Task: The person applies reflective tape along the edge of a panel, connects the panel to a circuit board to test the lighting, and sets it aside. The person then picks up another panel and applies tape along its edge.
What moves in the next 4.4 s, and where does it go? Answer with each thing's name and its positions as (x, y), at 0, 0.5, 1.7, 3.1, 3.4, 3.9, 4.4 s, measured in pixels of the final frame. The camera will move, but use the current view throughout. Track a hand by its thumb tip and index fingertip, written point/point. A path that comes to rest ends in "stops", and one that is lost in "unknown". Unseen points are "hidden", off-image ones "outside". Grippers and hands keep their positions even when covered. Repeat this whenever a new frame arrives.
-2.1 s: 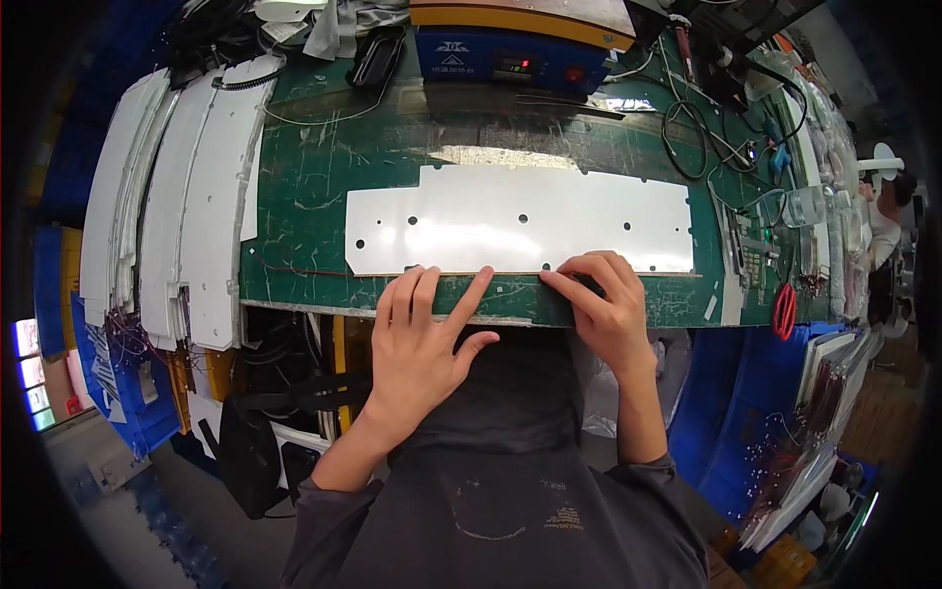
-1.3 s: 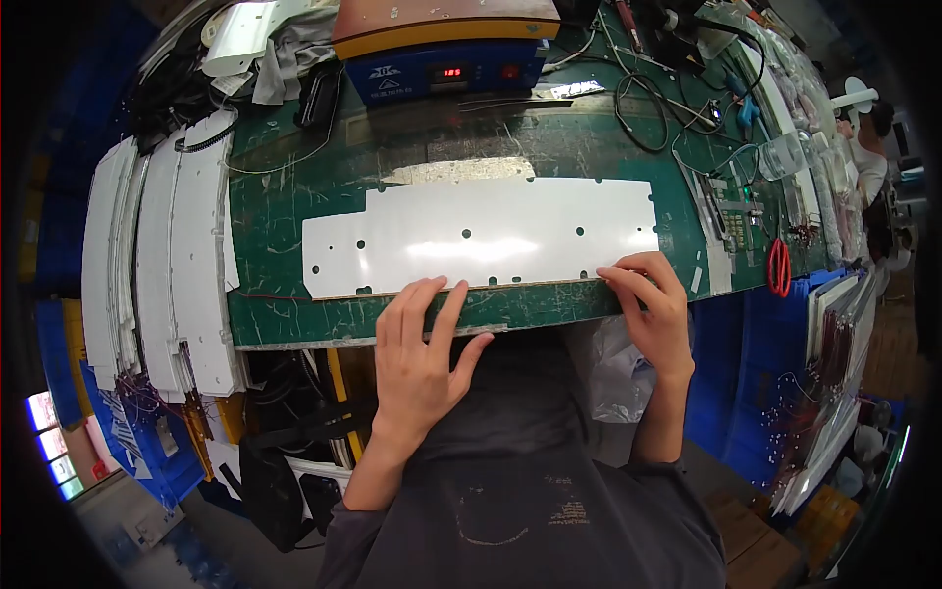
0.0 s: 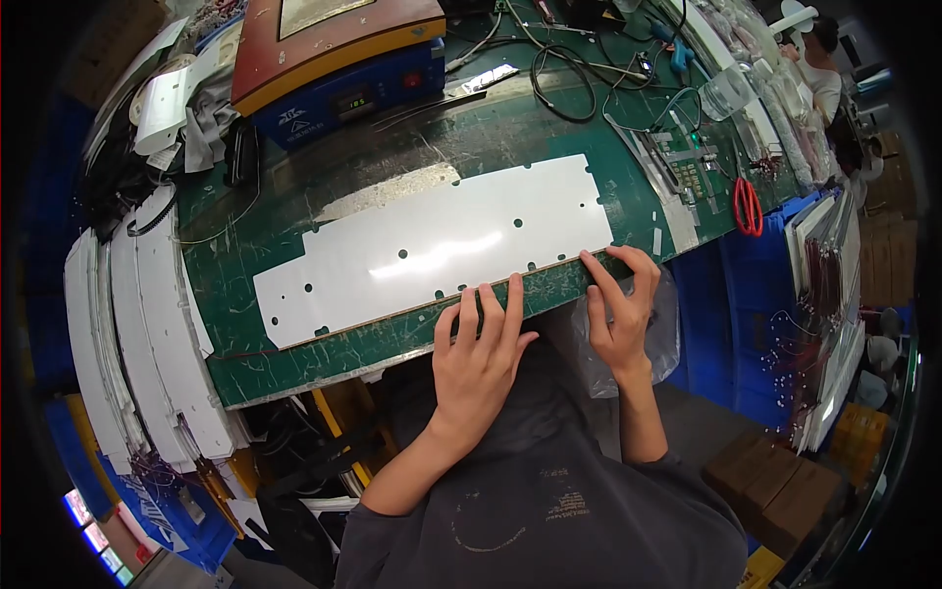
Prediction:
reflective tape strip: hidden hidden hidden (475, 442) (456, 323) (461, 287) (482, 283)
left hand: (527, 334)/(515, 281) (531, 330)/(517, 283) (346, 329)/(340, 305) (361, 475)/(345, 453) (281, 367)/(273, 390) (307, 320)/(296, 345) (315, 327)/(303, 351)
right hand: (595, 287)/(587, 255) (591, 286)/(588, 255) (524, 368)/(510, 353) (635, 406)/(638, 394) (655, 234)/(659, 240) (563, 284)/(568, 249) (565, 287)/(572, 247)

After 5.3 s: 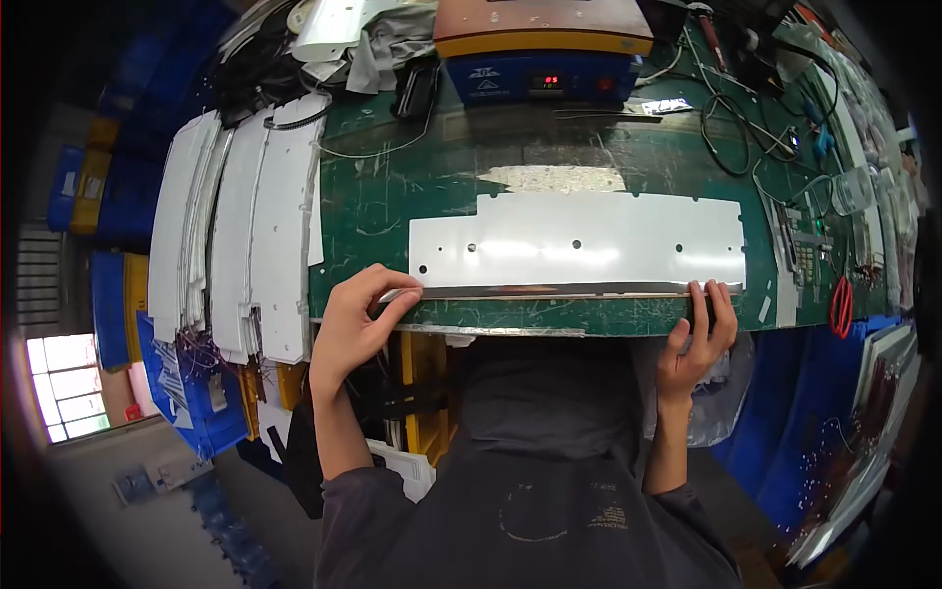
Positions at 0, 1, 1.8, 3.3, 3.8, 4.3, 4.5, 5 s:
reflective tape strip: (567, 290) (582, 290) (621, 301) (644, 271) (647, 270) (698, 316) (696, 317) (733, 292)
small black thread snips: hidden hidden (787, 238) (535, 325) (538, 321) (640, 318) (770, 283) (782, 280)
left hand: (413, 296)/(411, 285) (406, 297)/(400, 294) (438, 368)/(434, 359) (517, 329)/(513, 303) (519, 328)/(514, 301) (545, 367)/(559, 342) (570, 353)/(602, 333) (600, 342)/(593, 329)
right hand: (685, 318)/(696, 284) (684, 320)/(697, 284) (790, 246)/(795, 238) (534, 338)/(522, 357) (532, 334)/(523, 355) (624, 345)/(625, 325) (768, 278)/(775, 253) (755, 284)/(755, 262)

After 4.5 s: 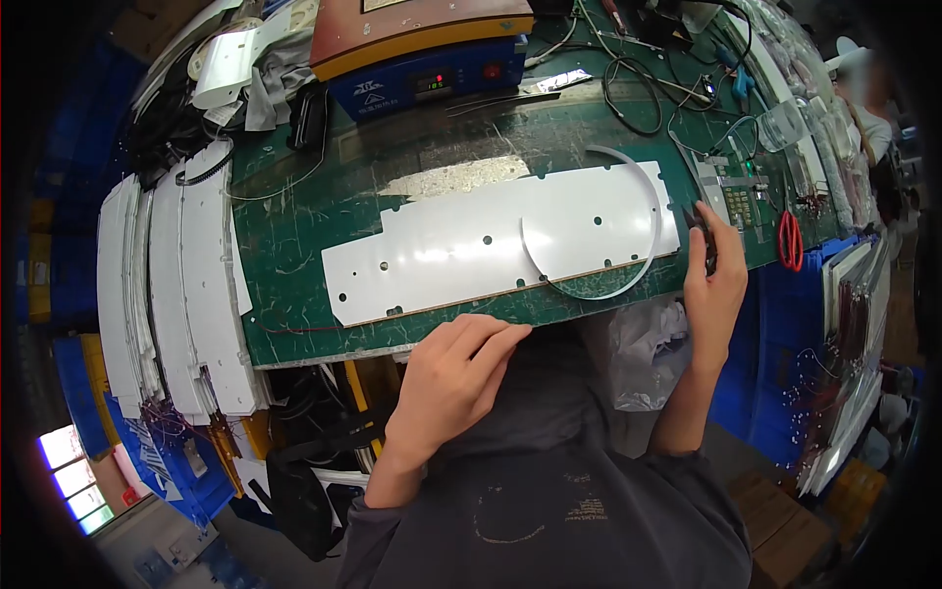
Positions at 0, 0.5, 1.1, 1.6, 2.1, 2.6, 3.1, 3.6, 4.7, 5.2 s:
reflective tape strip: (626, 289) (659, 255) (422, 400) (523, 342) (511, 358) (501, 365) (434, 399) (466, 368) (472, 365) (473, 367)
left hand: (501, 351)/(527, 326) (526, 335)/(513, 325) (431, 502)/(425, 480) (513, 352)/(517, 339) (508, 359)/(508, 353) (498, 366)/(499, 359) (432, 403)/(428, 389) (465, 373)/(460, 364) stops
right hand: (700, 231)/(703, 204) (687, 239)/(684, 218) (607, 273)/(603, 251) (530, 350)/(529, 328) (510, 363)/(511, 344) (499, 366)/(502, 352) (433, 406)/(424, 388) (467, 371)/(467, 357) (472, 368)/(473, 354) (476, 370)/(476, 358)

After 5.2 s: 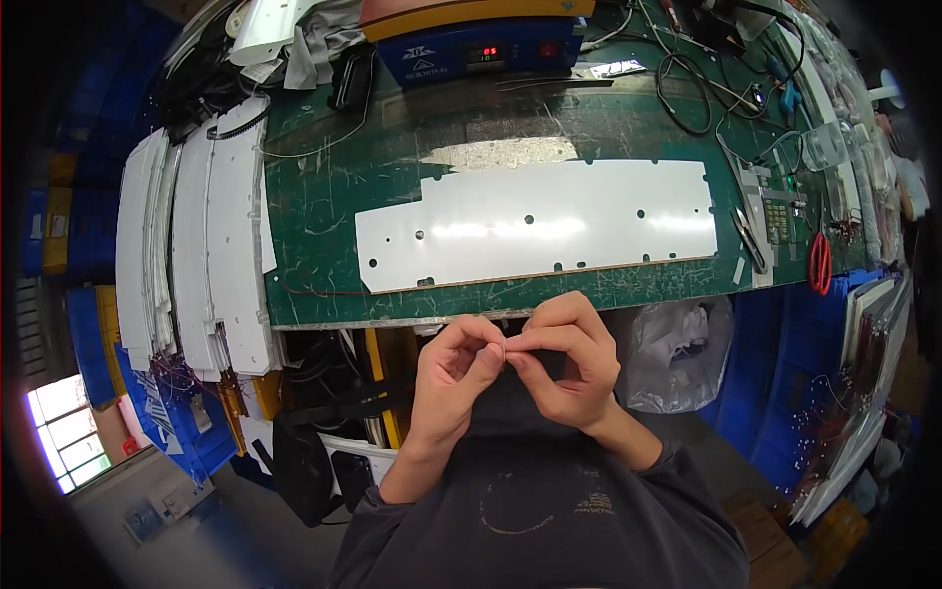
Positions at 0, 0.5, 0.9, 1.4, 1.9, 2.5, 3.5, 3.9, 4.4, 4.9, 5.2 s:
reflective tape strip: (505, 348) (518, 345) (564, 316) (587, 339) (665, 305) (661, 239) (661, 311) (656, 289) stops
white tape backing strip: hidden (494, 331) (551, 306) (562, 323) hidden hidden hidden hidden hidden hidden hidden
white panel with holes: (531, 222) (531, 222) (531, 222) (531, 222) (531, 222) (542, 220) (549, 232) stops
left hand: (501, 351)/(498, 343) (485, 325)/(487, 320) (536, 347)/(521, 284) (563, 327)/(570, 315) (658, 308)/(635, 308) (649, 231)/(623, 226) (653, 308)/(642, 308) (643, 283)/(626, 288) (636, 279)/(620, 290) stops
right hand: (506, 351)/(510, 339) (534, 350)/(541, 339) (579, 320)/(588, 312) (586, 369)/(610, 343) (710, 295)/(709, 296) (699, 244)/(707, 247) (700, 300)/(702, 302) (694, 293)/(698, 298) stops

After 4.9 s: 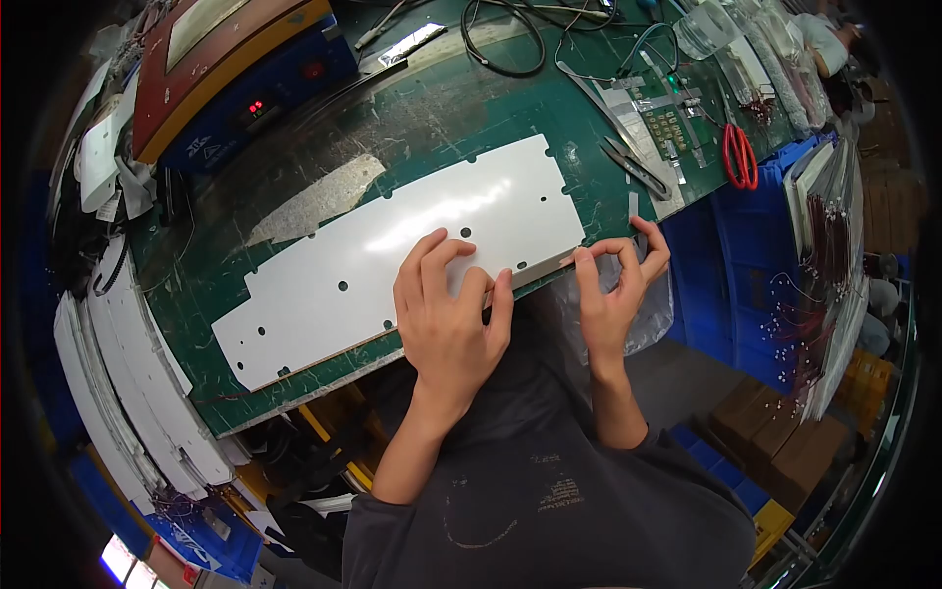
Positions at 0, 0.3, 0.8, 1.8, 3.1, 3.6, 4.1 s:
reflective tape strip: (530, 275) (530, 275) (529, 274) (529, 273) (527, 279) (515, 264) (481, 294)
left hand: (499, 275)/(483, 296) (499, 274)/(485, 293) (499, 272)/(483, 296) (501, 272)/(484, 288) (503, 276)/(485, 294) (511, 278)/(497, 267) (454, 336)/(443, 322)
right hand: (576, 253)/(590, 259) (578, 252)/(591, 257) (578, 252)/(590, 257) (577, 244)/(594, 250) (575, 223)/(589, 177) (576, 177)/(587, 148) (554, 264)/(551, 227)

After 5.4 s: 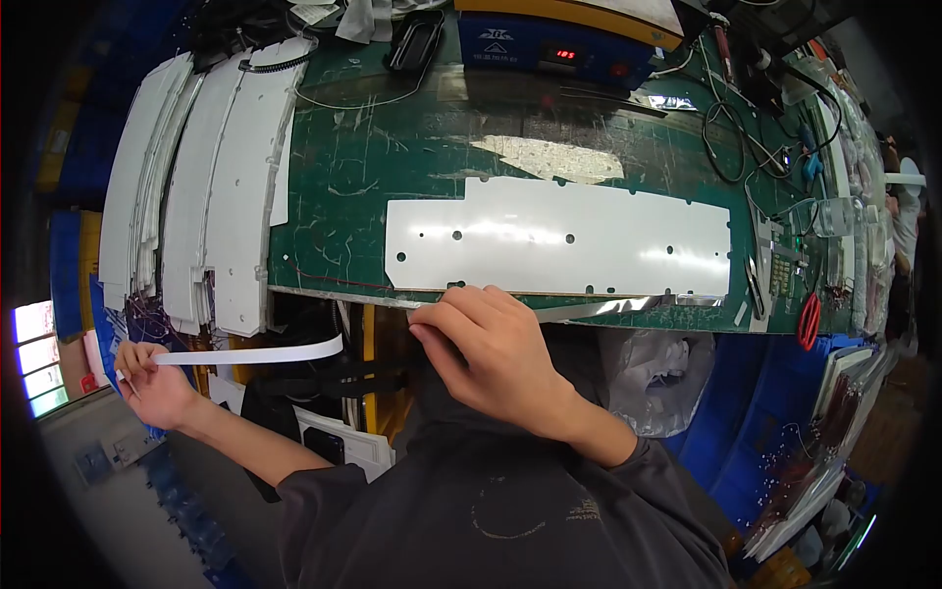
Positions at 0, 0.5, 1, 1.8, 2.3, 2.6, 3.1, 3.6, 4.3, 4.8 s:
reflective tape strip: (567, 312) (552, 311) (550, 313) (537, 324) (539, 319) (544, 307) (540, 296) (547, 295) stops
white tape backing strip: (250, 355) (361, 391) (384, 374) (395, 382) (394, 379) (387, 369) (367, 326) stops
left hand: (118, 380)/(126, 378) (348, 341)/(335, 326) (378, 325)/(371, 322) (390, 338)/(369, 340) (387, 328)/(368, 334) (379, 309)/(367, 316) (394, 285)/(383, 293) stops
right hand: (424, 332)/(429, 325) (423, 322)/(421, 314) (423, 324)/(421, 316) (444, 351)/(425, 302) (438, 337)/(426, 290) (444, 333)/(432, 295) (649, 331)/(655, 303) (673, 325)/(690, 291) (579, 334)/(597, 291) (568, 330)/(585, 290)

